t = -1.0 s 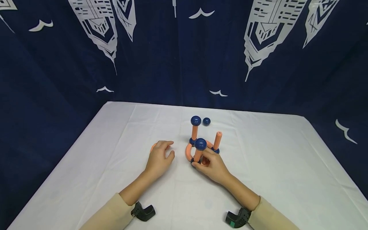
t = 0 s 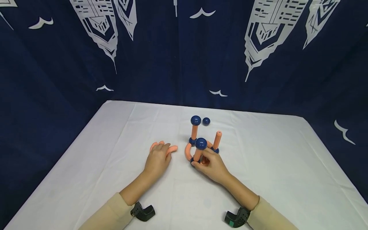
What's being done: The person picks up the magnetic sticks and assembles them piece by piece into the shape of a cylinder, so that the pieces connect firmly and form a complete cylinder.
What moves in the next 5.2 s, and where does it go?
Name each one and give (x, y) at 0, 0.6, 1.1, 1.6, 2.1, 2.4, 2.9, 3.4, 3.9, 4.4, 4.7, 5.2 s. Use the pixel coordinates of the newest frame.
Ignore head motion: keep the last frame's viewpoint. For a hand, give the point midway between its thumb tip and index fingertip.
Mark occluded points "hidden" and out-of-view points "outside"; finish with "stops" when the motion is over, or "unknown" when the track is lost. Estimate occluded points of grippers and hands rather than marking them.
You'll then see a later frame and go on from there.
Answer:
curved orange magnetic stick: (171, 149) (172, 151) (174, 157) (176, 153) (183, 138) (186, 133) (188, 132) stops
left hand: (174, 150) (177, 154) (181, 155) (183, 151) (190, 136) (193, 130) (195, 128) (198, 129) (197, 128) (191, 134) (196, 150) (199, 158)

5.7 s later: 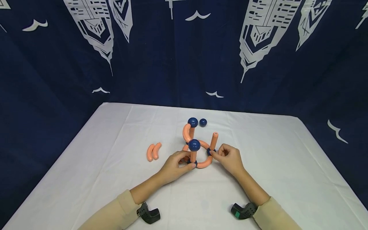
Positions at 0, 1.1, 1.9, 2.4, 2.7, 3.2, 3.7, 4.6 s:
curved orange magnetic stick: (186, 132) (186, 123) (187, 120) stops
left hand: (199, 161) (191, 155) (186, 149) stops
right hand: (218, 155) (212, 155) (209, 161) (206, 162) (206, 162) (205, 163) (210, 155) (210, 126)

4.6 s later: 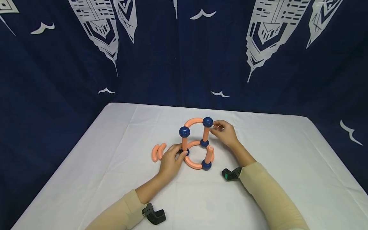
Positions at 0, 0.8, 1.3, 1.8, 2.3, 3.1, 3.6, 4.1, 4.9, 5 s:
blue magnetic ball: hidden (214, 122) (216, 123) (217, 121) (220, 125) (219, 135) (216, 141) (213, 145) stops
right hand: (215, 127) (213, 122) (215, 122) (220, 121) (222, 125) (222, 136) (220, 142) (215, 149) (208, 164) (208, 164)

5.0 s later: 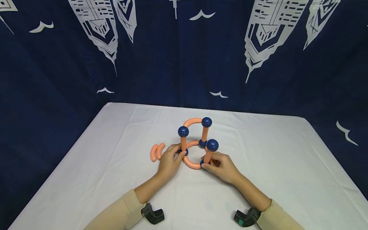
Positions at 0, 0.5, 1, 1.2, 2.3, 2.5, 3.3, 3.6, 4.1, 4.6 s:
orange and blue magnetic stick frame: (198, 144) (198, 144) (198, 144) (199, 144) (204, 143) (205, 142) (207, 143) stops
curved orange magnetic stick: (192, 121) (192, 121) (193, 120) (194, 120) (204, 118) (205, 118) (210, 119) stops
left hand: (189, 148) (189, 148) (190, 147) (190, 148) (196, 142) (197, 142) (200, 141) (200, 141) (201, 141) (195, 142)

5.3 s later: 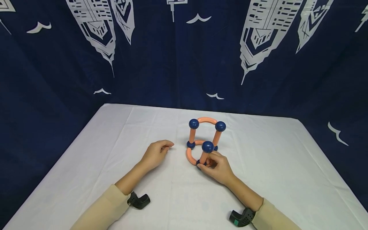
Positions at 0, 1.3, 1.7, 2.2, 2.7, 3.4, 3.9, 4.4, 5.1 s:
curved orange magnetic stick: hidden (162, 150) (162, 145) (167, 148) (176, 142) (187, 135) (189, 135) (191, 137) (192, 137)
left hand: (175, 147) (165, 152) (167, 144) (173, 144) (184, 138) (192, 130) (195, 130) stops

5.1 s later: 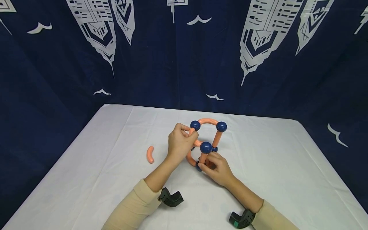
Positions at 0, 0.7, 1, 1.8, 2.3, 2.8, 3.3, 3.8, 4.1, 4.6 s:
orange and blue magnetic stick frame: (204, 144) (205, 145) (204, 144) (204, 144) (204, 141) (202, 139) (199, 140) (197, 142) stops
curved orange magnetic stick: (208, 121) (208, 121) (208, 121) (208, 121) (213, 119) (216, 121) (215, 125) (215, 130) stops
blue magnetic ball: (206, 148) (206, 148) (206, 148) (203, 148) (194, 139) (188, 132) (183, 129) stops
curved orange magnetic stick: (192, 138) (193, 138) (193, 138) (191, 137) (189, 127) (190, 120) (190, 118) (191, 120) stops
left hand: (197, 132) (192, 135) (197, 153) (207, 164) (199, 155) (193, 149) (188, 146) stops
right hand: (206, 166) (217, 154) (222, 150) (216, 149) (217, 150) (216, 153) (211, 155) (207, 159) (206, 160) (204, 161)

